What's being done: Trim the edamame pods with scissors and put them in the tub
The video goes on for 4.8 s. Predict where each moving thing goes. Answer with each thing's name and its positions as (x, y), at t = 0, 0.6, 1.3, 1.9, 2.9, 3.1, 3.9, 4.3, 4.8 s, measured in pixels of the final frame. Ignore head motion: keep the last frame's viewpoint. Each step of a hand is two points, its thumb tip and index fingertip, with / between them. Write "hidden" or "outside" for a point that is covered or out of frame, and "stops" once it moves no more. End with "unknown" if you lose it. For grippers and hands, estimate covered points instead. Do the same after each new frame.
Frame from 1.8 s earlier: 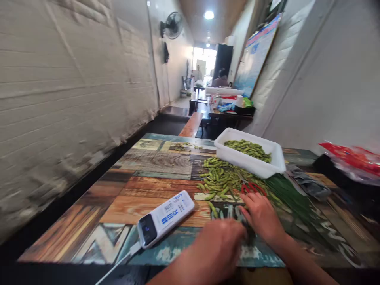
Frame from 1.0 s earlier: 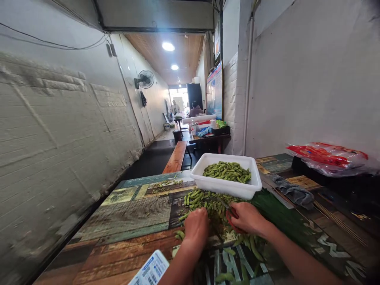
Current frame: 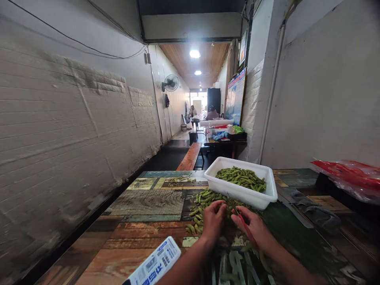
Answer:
red-handled scissors: (240, 217) (237, 215) (237, 222) (237, 225) (237, 216) (236, 215) (243, 224) (244, 223) (240, 220)
handful of green edamame pods: (223, 207) (224, 207) (222, 210) (224, 215) (224, 209) (223, 209) (225, 211) (226, 211) (214, 206)
left hand: (225, 204)/(226, 202) (231, 207)/(229, 205) (227, 208)/(224, 206) (228, 213)/(226, 216) (229, 206)/(221, 203) (229, 205)/(222, 204) (230, 206)/(225, 206) (231, 207)/(226, 207) (219, 202)/(215, 204)
right hand: (232, 215)/(231, 215) (232, 218)/(234, 209) (229, 223)/(232, 218) (229, 224)/(237, 231) (232, 216)/(235, 217) (231, 216)/(234, 217) (232, 215)/(238, 228) (230, 218)/(235, 226) (230, 218)/(242, 229)

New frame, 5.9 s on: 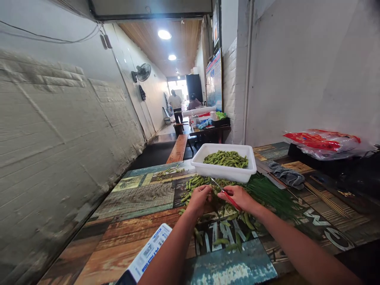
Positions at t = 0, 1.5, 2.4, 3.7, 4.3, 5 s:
handful of green edamame pods: (210, 192) (209, 193) (197, 186) (214, 195) stops
left hand: (215, 187)/(213, 190) (214, 184)/(210, 186) (198, 184)/(197, 180) (220, 188)/(218, 191) (219, 187)/(217, 191) (221, 190)/(218, 193)
right hand: (218, 195)/(226, 200) (217, 194)/(227, 201) (221, 186)/(228, 195) (220, 194)/(230, 200) (218, 195)/(232, 202) (219, 197)/(233, 202)

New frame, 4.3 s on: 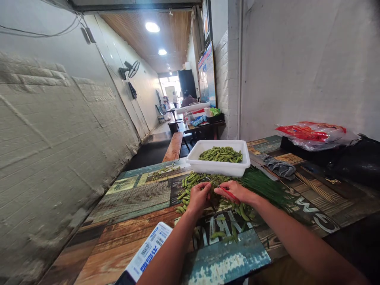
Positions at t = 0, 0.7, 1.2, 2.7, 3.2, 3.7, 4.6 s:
red-handled scissors: (224, 191) (223, 191) (227, 189) (227, 192) (226, 193) (225, 183) (223, 194)
left hand: (214, 182)/(213, 186) (216, 185)/(213, 188) (208, 181)/(206, 186) (207, 186)/(204, 182) (212, 186)/(212, 185) (211, 181)/(209, 184) (210, 181)/(210, 186)
right hand: (214, 191)/(227, 196) (214, 193)/(228, 196) (215, 185)/(223, 193) (229, 189)/(230, 192) (227, 192)/(230, 195) (216, 183)/(224, 188) (211, 189)/(217, 199)

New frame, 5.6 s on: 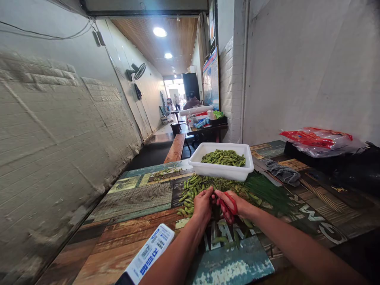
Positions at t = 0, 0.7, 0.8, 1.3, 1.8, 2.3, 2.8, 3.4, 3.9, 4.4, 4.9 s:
red-handled scissors: (225, 201) (230, 194) (229, 192) (228, 194) (233, 188) (228, 193) (226, 195) (226, 195) (227, 190) (232, 188) (234, 185)
handful of green edamame pods: (212, 195) (213, 189) (214, 190) (213, 189) (199, 186) (209, 196) (210, 195) (212, 192) (209, 190) (200, 190) (226, 196)
left hand: (215, 187)/(212, 195) (216, 185)/(216, 187) (217, 186)/(217, 190) (218, 187)/(216, 192) (199, 179)/(199, 182) (213, 196)/(212, 195) (212, 196)/(214, 195) (216, 187)/(214, 192) (214, 186)/(211, 189) (200, 184)/(200, 182) (226, 193)/(226, 195)
right hand: (215, 189)/(218, 205) (218, 185)/(220, 197) (218, 187)/(222, 197) (218, 192)/(232, 199) (229, 186)/(231, 189) (224, 193)/(227, 195) (223, 195)/(227, 197) (216, 196)/(229, 201) (219, 191)/(229, 197) (233, 186)/(231, 188) (235, 183)/(235, 186)

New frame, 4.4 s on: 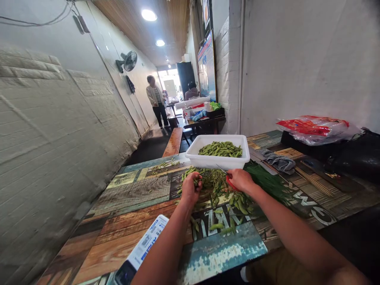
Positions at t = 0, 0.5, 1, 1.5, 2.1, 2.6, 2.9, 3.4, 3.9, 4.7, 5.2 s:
red-handled scissors: (229, 179) (231, 176) (224, 180) (222, 184) (220, 185) (221, 183) (218, 184) (221, 185) (221, 188) stops
handful of green edamame pods: (197, 181) (222, 186) (212, 184) (208, 183) (208, 183) (210, 185) (209, 184) (205, 182) (179, 181) (200, 189) (201, 188)
left hand: (197, 176)/(197, 174) (222, 184)/(223, 186) (216, 181)/(214, 185) (213, 177)/(210, 179) (214, 179)/(210, 182) (218, 182)/(212, 184) (216, 181)/(212, 182) (214, 178)/(210, 180) (182, 170)/(181, 174) (205, 182)/(205, 185) (207, 184)/(205, 189)
right hand: (229, 177)/(228, 179) (232, 174)/(231, 177) (219, 178)/(225, 182) (213, 185)/(226, 190) (213, 187)/(227, 191) (217, 184)/(220, 188) (214, 186)/(219, 189) (213, 186)/(226, 190) (214, 191)/(225, 193) (212, 188)/(225, 193) (214, 191)/(227, 194)

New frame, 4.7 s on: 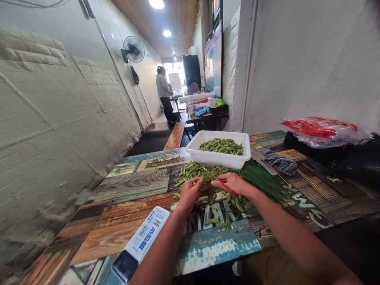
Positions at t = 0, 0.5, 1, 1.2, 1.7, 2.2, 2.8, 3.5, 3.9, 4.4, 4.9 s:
handful of green edamame pods: (198, 184) (199, 183) (203, 187) (204, 189) (203, 185) (194, 184) (199, 185) (203, 185) (197, 184) (200, 185) (198, 183)
left hand: (205, 177)/(204, 181) (206, 179)/(203, 184) (210, 185)/(205, 190) (207, 181)/(205, 190) (205, 179)/(204, 183) (198, 179)/(197, 180) (201, 184)/(201, 184) (205, 187)/(205, 187) (198, 177)/(197, 178) (204, 176)/(201, 179) (200, 178)/(198, 180)
right hand: (211, 183)/(224, 189) (212, 187)/(226, 190) (209, 191)/(225, 193) (210, 187)/(224, 190) (207, 187)/(221, 193) (212, 178)/(224, 185) (210, 188)/(225, 192) (208, 189)/(224, 191) (208, 184)/(220, 190) stops

